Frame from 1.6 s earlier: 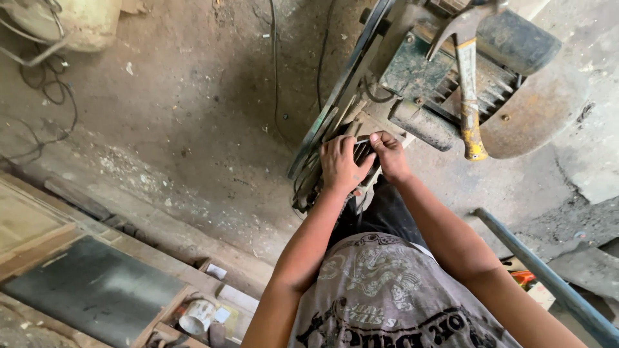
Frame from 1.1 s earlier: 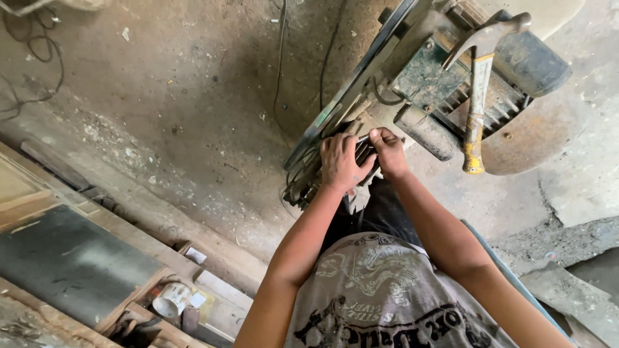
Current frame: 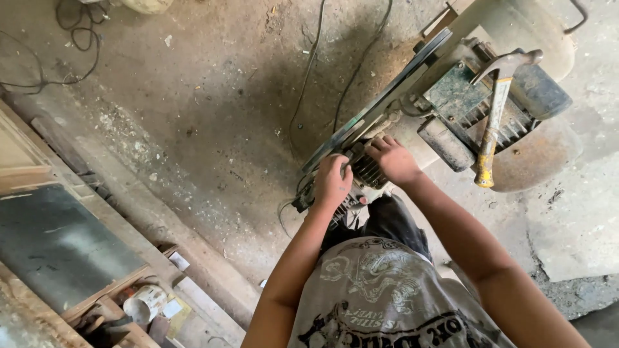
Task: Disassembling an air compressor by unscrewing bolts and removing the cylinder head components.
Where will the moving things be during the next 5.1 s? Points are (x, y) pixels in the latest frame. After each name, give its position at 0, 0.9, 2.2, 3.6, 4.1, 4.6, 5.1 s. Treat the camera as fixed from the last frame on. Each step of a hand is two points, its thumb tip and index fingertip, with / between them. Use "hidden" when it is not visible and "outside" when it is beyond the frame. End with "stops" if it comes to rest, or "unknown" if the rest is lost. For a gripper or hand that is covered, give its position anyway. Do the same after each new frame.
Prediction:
small metal hex key: hidden (374, 141) hidden (388, 143) (403, 162) (400, 156) (396, 158)
left hand: (348, 166)/(347, 161) (370, 146)/(368, 147) (380, 146)/(382, 145) (385, 150)/(384, 146) (393, 150)/(401, 147) (393, 156)/(395, 153) (396, 164)/(397, 156)
right hand: (372, 159)/(369, 153) (376, 143)/(377, 137) (378, 149)/(382, 148) (392, 137)/(392, 129) (411, 162)/(408, 158) (405, 161)/(407, 161) (404, 168)/(401, 169)

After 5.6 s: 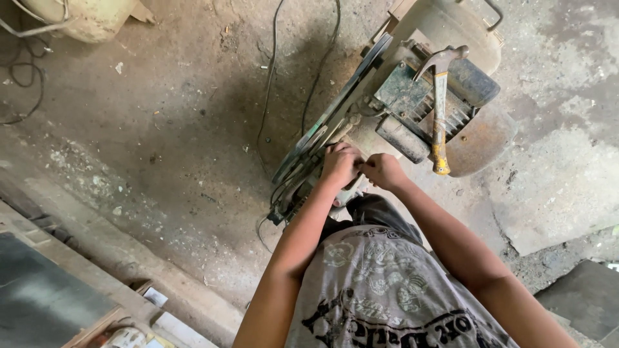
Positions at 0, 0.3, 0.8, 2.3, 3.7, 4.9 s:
left hand: (360, 167)/(360, 162) (364, 170)/(362, 165) (356, 168)/(357, 160) (364, 171)/(361, 158) (332, 176)/(335, 168) (351, 188)/(348, 181)
right hand: (361, 169)/(366, 175) (375, 158)/(372, 155) (362, 158)/(370, 171) (367, 168)/(362, 167) (359, 182)/(360, 179) (356, 186)/(355, 185)

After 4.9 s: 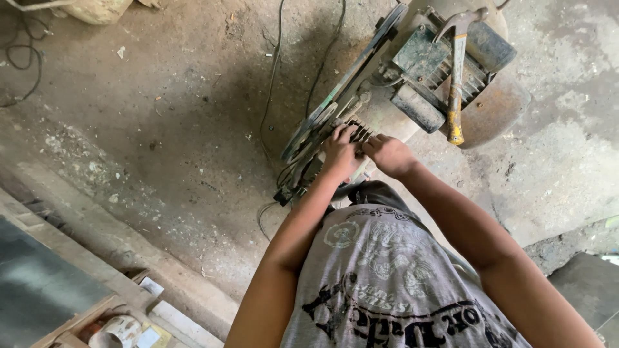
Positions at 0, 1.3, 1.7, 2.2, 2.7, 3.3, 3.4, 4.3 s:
left hand: (366, 157)/(363, 151) (364, 151)/(363, 146) (365, 154)/(362, 150) (359, 146)/(355, 137) (338, 147)/(337, 139) (366, 152)/(363, 149) (367, 151)/(363, 149) (349, 153)/(348, 153)
right hand: (371, 154)/(370, 154) (360, 147)/(368, 154) (371, 139)/(371, 137) (372, 147)/(368, 143) (372, 154)/(369, 150) (372, 145)/(366, 137) (370, 142)/(371, 142) (418, 114)/(434, 101)

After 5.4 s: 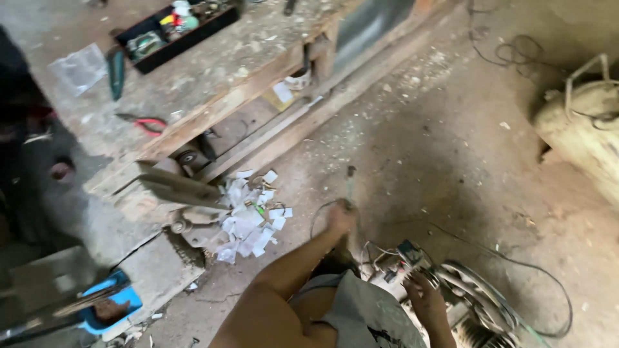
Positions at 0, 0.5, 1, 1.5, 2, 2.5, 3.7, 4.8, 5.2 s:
claw hammer with yellow and grey handle: (351, 198) (219, 90) hidden hidden hidden hidden hidden hidden hidden
small metal hex key: hidden hidden hidden (425, 325) outside outside outside outside outside
left hand: (354, 208)/(350, 208) (214, 112)/(211, 116) (395, 193)/(409, 192) (422, 326)/(426, 329) outside outside outside outside outside
right hand: (406, 282)/(411, 275) (384, 299)/(398, 297) (380, 249)/(388, 247) (417, 319)/(420, 317) outside outside outside outside outside

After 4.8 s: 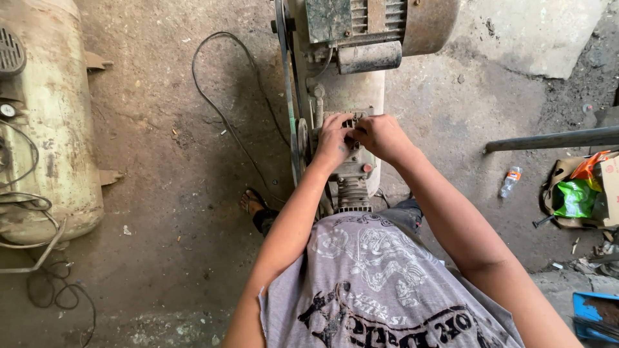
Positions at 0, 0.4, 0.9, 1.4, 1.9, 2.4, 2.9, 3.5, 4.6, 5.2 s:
left hand: (349, 138)/(357, 136) (352, 140)/(355, 134) (360, 134)/(359, 132) (353, 136)/(357, 135) (356, 131)/(354, 126) (353, 122)/(355, 123) (359, 130)/(359, 130) (356, 129)/(360, 127) (351, 126)/(353, 122) (357, 129)/(358, 128)
right hand: (354, 135)/(357, 133) (352, 136)/(357, 136) (359, 124)/(362, 117) (358, 133)/(354, 131) (356, 124)/(359, 127) (352, 118)/(358, 117) (361, 116)/(355, 114) (356, 121)/(356, 117) (356, 125)/(359, 123) (357, 120)/(357, 124)

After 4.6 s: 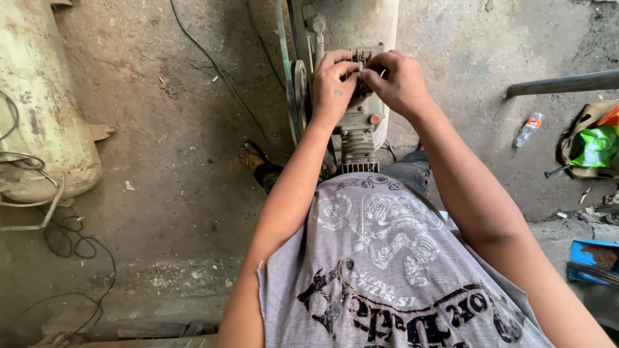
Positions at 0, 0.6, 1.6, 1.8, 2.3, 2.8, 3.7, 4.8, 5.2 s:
left hand: (358, 73)/(360, 68) (364, 77)/(366, 75) (369, 77)/(365, 76) (371, 76)/(364, 74) (365, 79)/(368, 71) (362, 79)/(361, 75) (372, 84)/(366, 81) (369, 85)/(365, 83) (374, 83)/(361, 84)
right hand: (364, 72)/(367, 68) (364, 66)/(365, 71) (361, 58)/(371, 69) (370, 69)/(369, 67) (365, 72)/(352, 68) (372, 64)/(373, 76) (371, 60)/(368, 55) (376, 78)/(371, 70) (371, 83)/(375, 69)

